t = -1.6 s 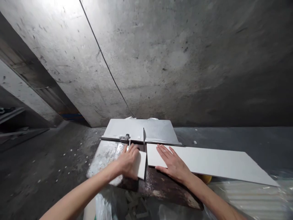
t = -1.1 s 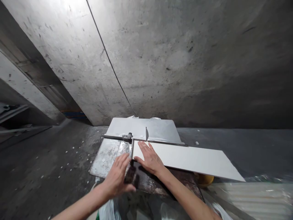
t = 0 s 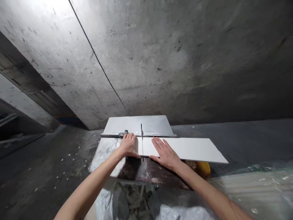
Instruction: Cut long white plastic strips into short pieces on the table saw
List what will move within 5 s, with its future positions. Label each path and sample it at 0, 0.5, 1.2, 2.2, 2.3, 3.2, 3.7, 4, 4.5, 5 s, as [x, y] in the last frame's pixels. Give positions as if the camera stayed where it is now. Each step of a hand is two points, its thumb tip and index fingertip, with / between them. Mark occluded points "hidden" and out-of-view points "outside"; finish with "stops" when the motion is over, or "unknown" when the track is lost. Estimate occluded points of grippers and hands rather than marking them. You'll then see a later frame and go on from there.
flat batch of white plastic strips: [182, 149] [167, 158] [163, 142] [158, 156] [158, 156] [158, 134] [165, 156] [147, 155] [146, 153] [151, 133]
sliding metal saw tabletop: [138, 148] [139, 157] [137, 142] [140, 156] [140, 156] [137, 135] [140, 157] [140, 157] [138, 154] [138, 135]
bunch of short white plastic pieces: [138, 147] outside hidden hidden hidden hidden hidden hidden hidden hidden
bunch of short white plastic pieces: hidden hidden hidden hidden hidden [138, 133] [139, 178] hidden hidden hidden
left hand: [139, 159]/[136, 138] [134, 219]/[142, 200] [139, 149]/[137, 134] outside/[143, 201] [133, 210]/[134, 180] [139, 143]/[137, 127] [136, 195]/[138, 164] [132, 208]/[133, 179] [139, 164]/[136, 141] [138, 142]/[136, 127]
right hand: [150, 156]/[152, 140] [135, 164]/[137, 147] [150, 150]/[151, 135] [140, 165]/[141, 147] [134, 163]/[136, 146] [147, 140]/[148, 128] [152, 167]/[152, 149] [134, 163]/[137, 147] [146, 163]/[148, 146] [146, 140]/[148, 129]

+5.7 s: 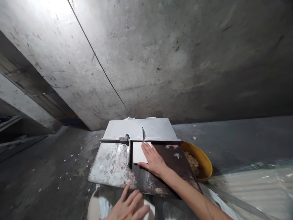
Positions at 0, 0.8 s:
left hand: [135, 215]/[145, 202] [142, 160]/[139, 137]
right hand: [140, 163]/[142, 145] [145, 159]/[154, 143]

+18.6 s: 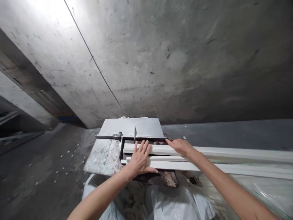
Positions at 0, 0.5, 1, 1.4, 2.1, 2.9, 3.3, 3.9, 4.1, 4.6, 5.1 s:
bundle of long white plastic strips: [206, 160] [196, 163] [209, 165] [207, 169] [182, 160] [194, 159] [200, 157] [183, 156] [181, 156] stops
left hand: [158, 174]/[151, 145] [156, 177]/[149, 145] [156, 181]/[151, 149] [158, 180]/[149, 150] [148, 170]/[140, 142] [147, 167]/[138, 143] [148, 167]/[139, 143] unknown
right hand: [169, 145]/[166, 143] [168, 150]/[168, 148] [166, 143]/[169, 150] [175, 153]/[173, 159] unknown

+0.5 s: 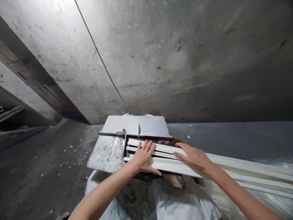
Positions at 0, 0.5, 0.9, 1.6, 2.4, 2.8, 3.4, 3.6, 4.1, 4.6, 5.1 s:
bundle of long white plastic strips: [208, 166] [223, 169] [222, 174] [193, 162] [206, 161] [213, 160] [191, 157] [190, 157] [190, 156] [190, 156] [198, 157]
left hand: [163, 178]/[156, 144] [163, 182]/[157, 148] [166, 181]/[155, 149] [154, 169]/[145, 141] [153, 167]/[144, 141] [154, 166]/[144, 141] unknown
right hand: [176, 150]/[175, 148] [173, 143]/[176, 150] [184, 154]/[182, 159] unknown

